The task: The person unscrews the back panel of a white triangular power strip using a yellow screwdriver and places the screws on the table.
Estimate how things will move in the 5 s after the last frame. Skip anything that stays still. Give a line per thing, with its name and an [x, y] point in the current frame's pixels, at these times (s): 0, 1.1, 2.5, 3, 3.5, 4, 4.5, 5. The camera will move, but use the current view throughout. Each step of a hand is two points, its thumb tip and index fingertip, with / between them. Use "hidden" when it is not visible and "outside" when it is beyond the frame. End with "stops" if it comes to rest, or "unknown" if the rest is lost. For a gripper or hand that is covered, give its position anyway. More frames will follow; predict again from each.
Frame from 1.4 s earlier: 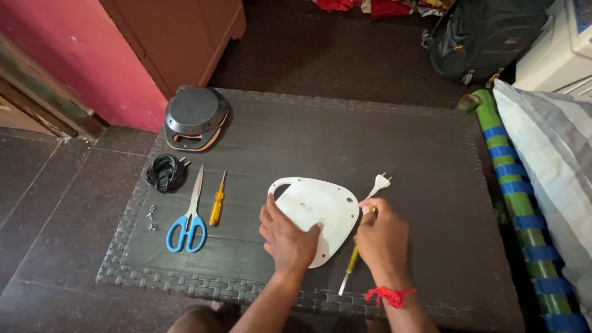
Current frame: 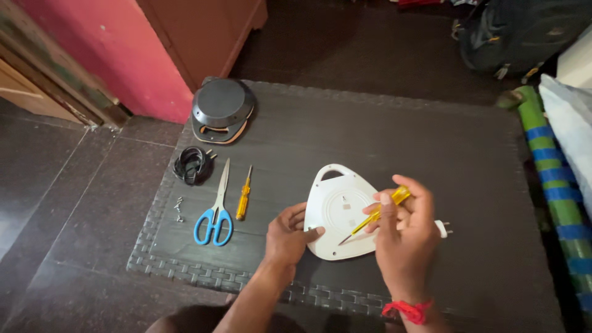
long yellow screwdriver: [376, 216] [343, 240] [333, 247] [337, 244] [341, 241] [331, 242] [336, 243] [342, 244]
right hand: [386, 196]/[395, 179] [351, 231]/[350, 216] [323, 252]/[326, 230] [339, 245]/[325, 237] [337, 243]/[335, 216] [328, 247]/[319, 230] [340, 240]/[334, 225] [348, 245]/[337, 224]

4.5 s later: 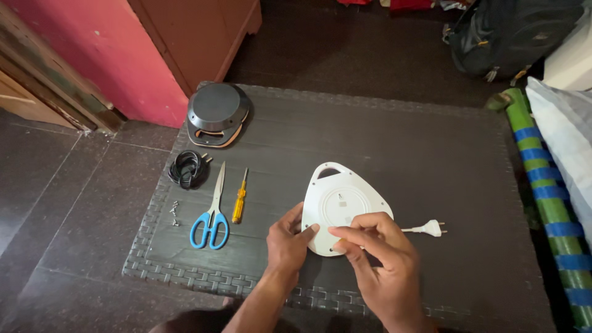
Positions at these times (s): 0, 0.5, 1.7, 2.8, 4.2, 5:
long yellow screwdriver: [334, 245] [340, 246] [340, 252] [347, 254] [345, 248] [345, 253]
left hand: [316, 226]/[306, 204] [315, 230]/[308, 206] [313, 236]/[307, 209] [309, 239]/[304, 210] [335, 265]/[310, 202] [336, 269]/[318, 209]
right hand: [338, 242]/[332, 228] [346, 247]/[335, 226] [351, 248]/[335, 239] [345, 261]/[349, 243] [352, 251]/[339, 233] [355, 258]/[344, 243]

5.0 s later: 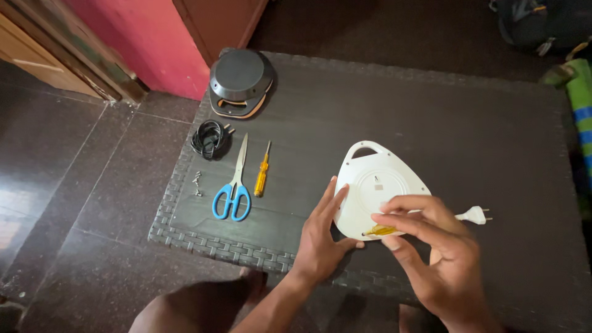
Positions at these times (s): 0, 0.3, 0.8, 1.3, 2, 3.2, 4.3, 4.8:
long yellow screwdriver: [379, 230] [378, 229] [381, 227] [380, 231] [381, 230] [385, 225] stops
left hand: [362, 246]/[347, 183] [361, 247]/[347, 185] [362, 247]/[346, 185] [361, 249]/[345, 187] [362, 248]/[346, 186] [362, 248]/[346, 186] [361, 245]/[320, 177] [363, 247]/[323, 176]
right hand: [389, 236]/[378, 220] [393, 227]/[380, 216] [395, 231]/[382, 217] [388, 233]/[382, 222] [388, 235]/[384, 219] [398, 222]/[390, 207] [413, 220]/[397, 196] [403, 222]/[390, 201]

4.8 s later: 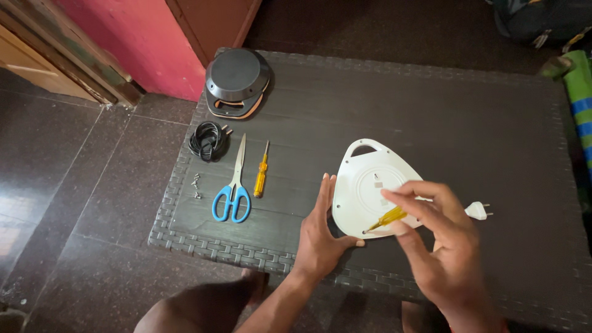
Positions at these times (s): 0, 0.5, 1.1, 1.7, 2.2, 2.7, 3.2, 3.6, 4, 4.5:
white triangular power strip: [378, 190] [381, 191] [381, 189] [361, 181] [371, 184] [370, 196] [371, 201] [369, 201] stops
long yellow screwdriver: [388, 218] [386, 220] [435, 210] [418, 211] [450, 207] [414, 217] [430, 215] [421, 219] [412, 222] [408, 225]
left hand: [363, 243]/[322, 173] [364, 245]/[322, 172] [355, 235]/[330, 173] [353, 196]/[295, 171] [368, 207]/[317, 168] [353, 221]/[317, 175] [350, 223]/[320, 179] [347, 223]/[320, 179] [345, 221]/[321, 177] [376, 255]/[368, 205]
right hand: [403, 218]/[389, 197] [404, 210]/[387, 192] [440, 202]/[434, 186] [406, 205]/[409, 201] [476, 176]/[456, 165] [434, 198]/[416, 187] [456, 187]/[434, 181] [439, 195]/[421, 188] [415, 208]/[405, 193] [407, 214]/[396, 197]

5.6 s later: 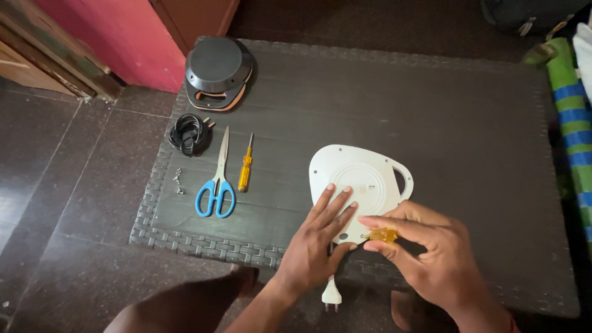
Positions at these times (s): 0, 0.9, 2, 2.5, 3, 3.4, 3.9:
long yellow screwdriver: [379, 235] [381, 234] [386, 238] [382, 238] [358, 283] [328, 314] [328, 314]
left hand: [355, 248]/[357, 205] [353, 250]/[355, 202] [350, 245]/[343, 192] [350, 247]/[340, 190] stops
right hand: [366, 245]/[363, 219] [384, 237]/[372, 208] [394, 251]/[392, 224] [392, 245]/[385, 226] [402, 247]/[369, 244] [363, 269]/[362, 238] [352, 282]/[358, 246]

